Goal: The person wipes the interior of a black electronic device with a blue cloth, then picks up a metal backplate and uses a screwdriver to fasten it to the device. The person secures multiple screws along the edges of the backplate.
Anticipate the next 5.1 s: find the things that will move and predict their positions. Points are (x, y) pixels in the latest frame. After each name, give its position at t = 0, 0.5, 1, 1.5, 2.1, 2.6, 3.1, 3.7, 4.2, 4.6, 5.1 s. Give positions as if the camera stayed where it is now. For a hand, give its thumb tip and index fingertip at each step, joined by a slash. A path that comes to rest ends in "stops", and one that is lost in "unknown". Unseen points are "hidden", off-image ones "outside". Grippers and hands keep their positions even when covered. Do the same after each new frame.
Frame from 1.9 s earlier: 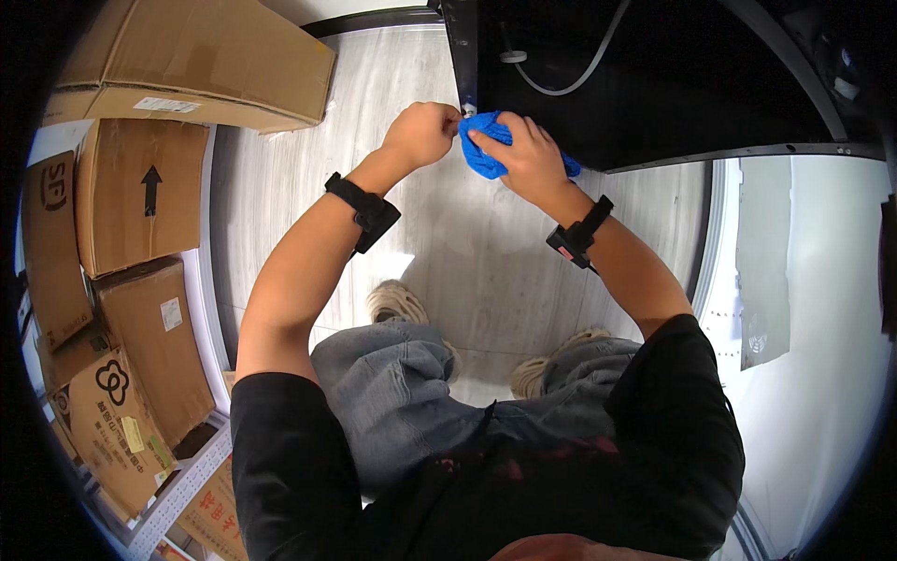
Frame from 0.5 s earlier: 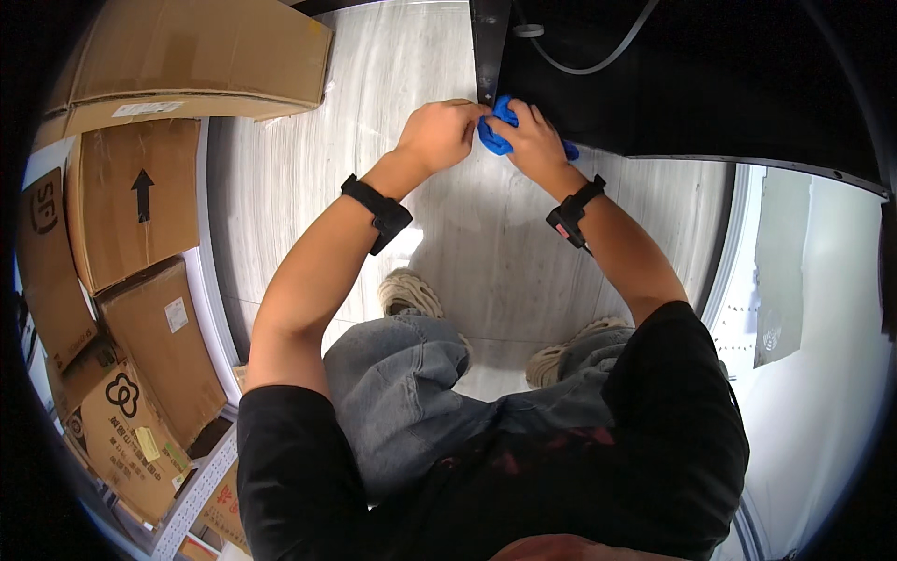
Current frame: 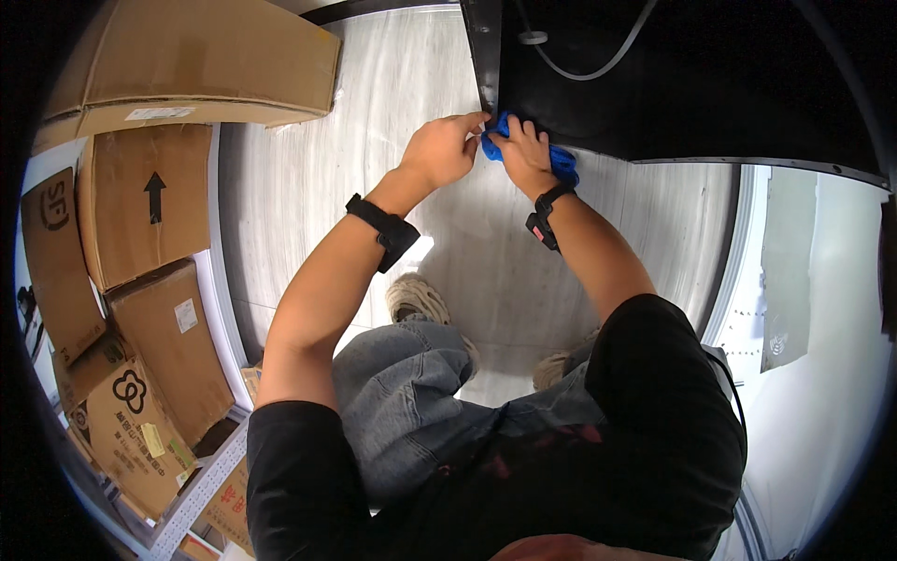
blue cloth: (521, 144) (571, 147) (807, 219) hidden hidden (817, 190) (772, 180) (753, 177) (728, 176) (722, 176) (669, 176)
left hand: (472, 138)/(487, 116) (497, 162)/(512, 151) (747, 123)/(755, 113) (838, 173)/(835, 150) (831, 152)/(824, 133) (829, 136)/(818, 129) (811, 128)/(791, 128) (783, 134)/(769, 134) (763, 135)/(751, 144) (761, 135)/(754, 139) (703, 130)/(696, 139)
right hand: (505, 145)/(492, 136) (566, 159)/(553, 142) (796, 238)/(813, 208) unknown

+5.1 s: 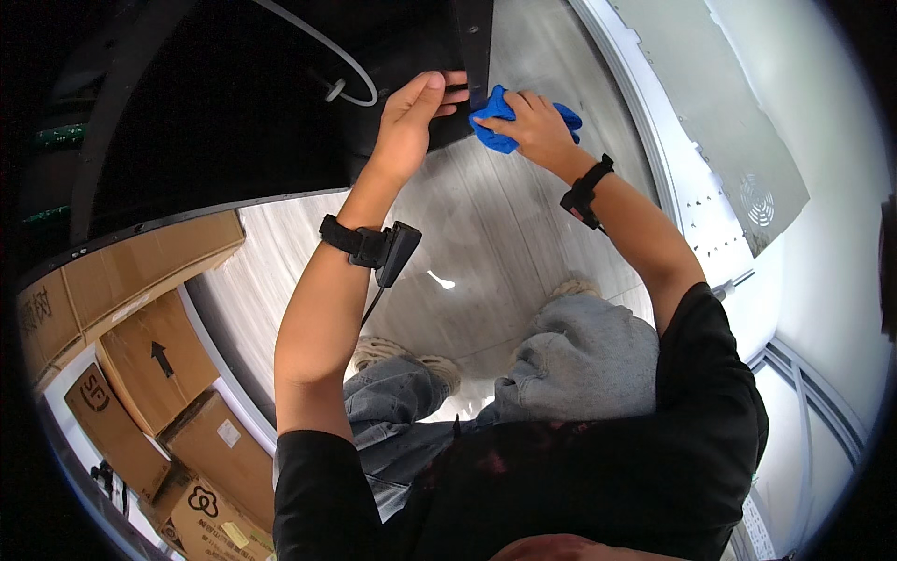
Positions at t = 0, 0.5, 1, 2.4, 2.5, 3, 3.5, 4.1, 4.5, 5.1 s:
blue cloth: (509, 119) (517, 123) (532, 124) (424, 132) (403, 138) (375, 133) (377, 141) (405, 140) (443, 100) (413, 115)
left hand: (435, 72)/(462, 77) (433, 70)/(462, 77) (446, 79)/(473, 77) (408, 201)/(386, 169) (405, 203)/(384, 172) (393, 203)/(383, 171) (405, 202)/(385, 176) (394, 202)/(382, 175) stops
right hand: (507, 126)/(477, 121) (508, 130)/(479, 129) (507, 138)/(485, 135) (416, 151)/(409, 145) (394, 156)/(387, 151) (381, 164)/(357, 141) (387, 145)/(363, 138) (419, 160)/(398, 142) (433, 106)/(440, 81) (414, 131)/(409, 106)

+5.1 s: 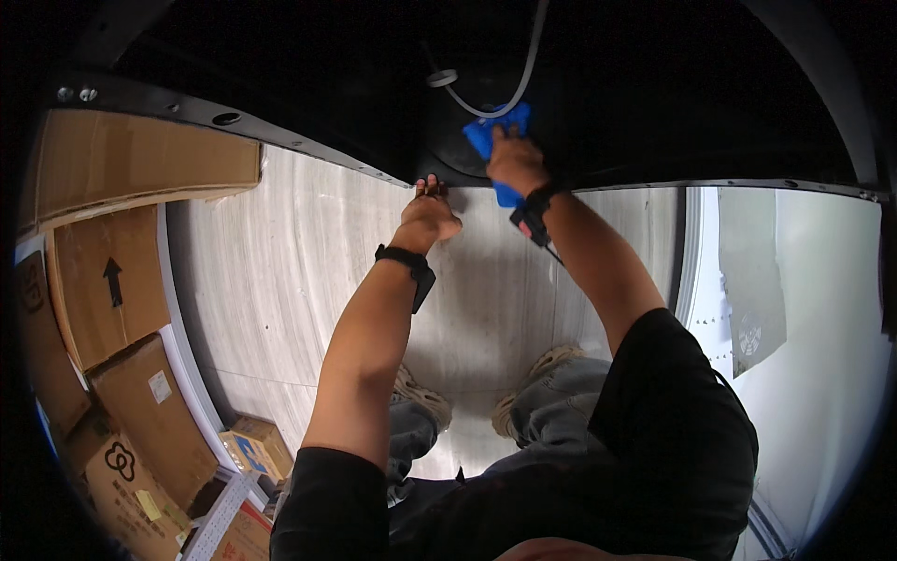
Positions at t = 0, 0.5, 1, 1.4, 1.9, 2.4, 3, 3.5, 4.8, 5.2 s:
blue cloth: (500, 142) (481, 106) (512, 122) (490, 162) (498, 175) (454, 164) (458, 170) (446, 149) (540, 189) (534, 180)
left hand: (448, 217)/(439, 186) (457, 221)/(444, 184) (453, 220)/(444, 184) (443, 217)/(444, 182) (438, 215)/(443, 182) (401, 191)/(393, 183) (405, 171)/(383, 177) (405, 177)/(384, 185) (439, 205)/(427, 172) (431, 211)/(424, 175)
right hand: (495, 158)/(500, 131) (476, 110)/(474, 80) (506, 134)/(512, 103) (487, 192)/(486, 153) (497, 198)/(495, 165) (455, 185)/(441, 165) (460, 188)/(451, 176) (437, 163)/(435, 162) (532, 212)/(541, 179) (525, 183)/(548, 162)

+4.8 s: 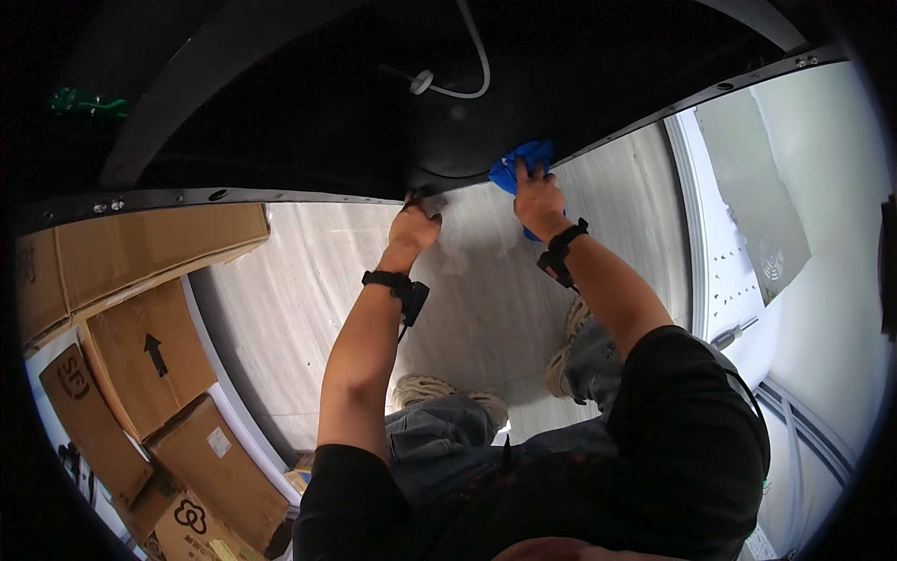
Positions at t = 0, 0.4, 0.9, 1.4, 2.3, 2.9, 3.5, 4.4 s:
blue cloth: (524, 171) (516, 164) (507, 131) (510, 125) (425, 162) (419, 143) (425, 144) (404, 164)
left hand: (435, 214)/(416, 187) (430, 221)/(415, 190) (425, 226)/(412, 195) (427, 228)/(417, 195) (429, 234)/(424, 216) (408, 222)/(397, 214) (417, 231)/(405, 219) (413, 231)/(404, 214)
right hand: (523, 196)/(522, 162) (509, 170)/(525, 144) (495, 133)/(511, 114) (497, 132)/(511, 101) (425, 187)/(415, 171) (408, 154)/(409, 153) (411, 158)/(414, 159) (405, 181)/(385, 156)

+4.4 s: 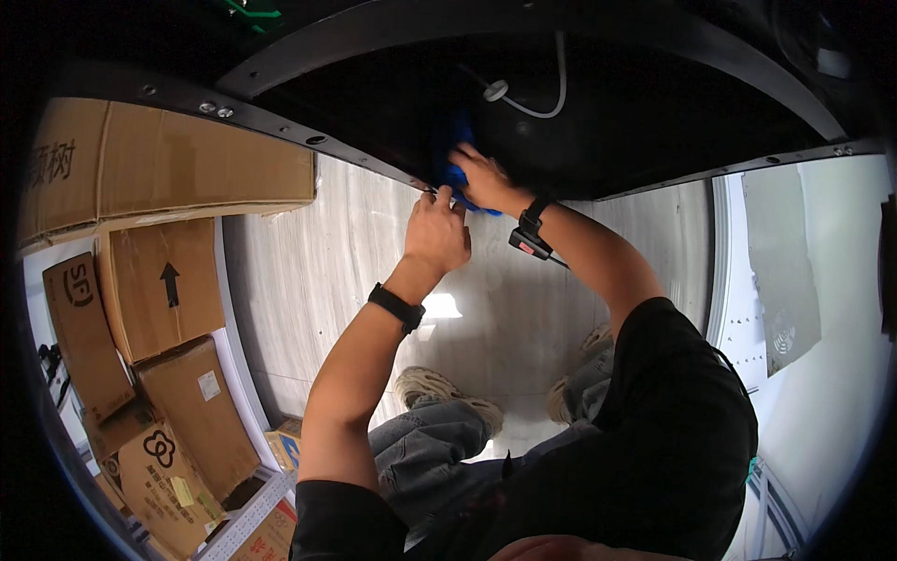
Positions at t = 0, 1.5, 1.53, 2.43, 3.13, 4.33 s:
blue cloth: (464, 164) (470, 178) (472, 190) (480, 189) (567, 198) (550, 195)
left hand: (460, 229)/(455, 212) (434, 195)/(430, 192) (434, 195)/(431, 191) (467, 213)/(464, 184) (474, 229)/(469, 195) (465, 232)/(467, 196)
right hand: (462, 181)/(448, 153) (466, 189)/(456, 163) (468, 192)/(458, 166) (472, 197)/(460, 177) (561, 204)/(569, 175) (544, 207)/(557, 172)

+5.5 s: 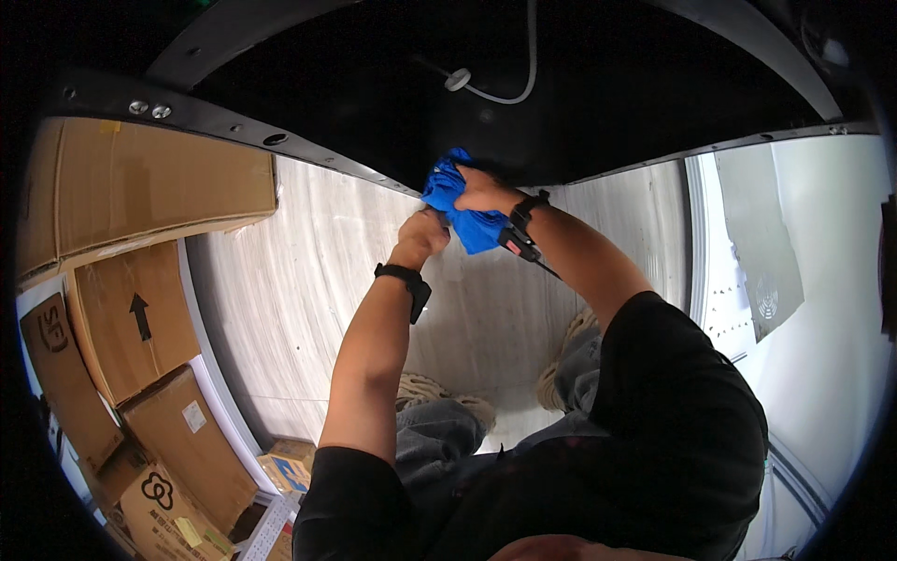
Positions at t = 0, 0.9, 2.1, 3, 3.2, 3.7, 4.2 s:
blue cloth: (460, 199) (490, 198) (519, 120) (457, 186) (455, 191) (544, 186) (490, 207)
left hand: (438, 229)/(434, 199) (457, 224)/(448, 221) (446, 224)/(432, 191) (430, 223)/(423, 177) (414, 221)/(415, 176) (415, 220)/(415, 178) (440, 231)/(422, 192)
right hand: (460, 205)/(459, 162) (485, 205)/(491, 181) (513, 120)/(535, 93) (458, 202)/(455, 164) (458, 206)/(449, 167) (541, 198)/(546, 160) (496, 209)/(484, 169)

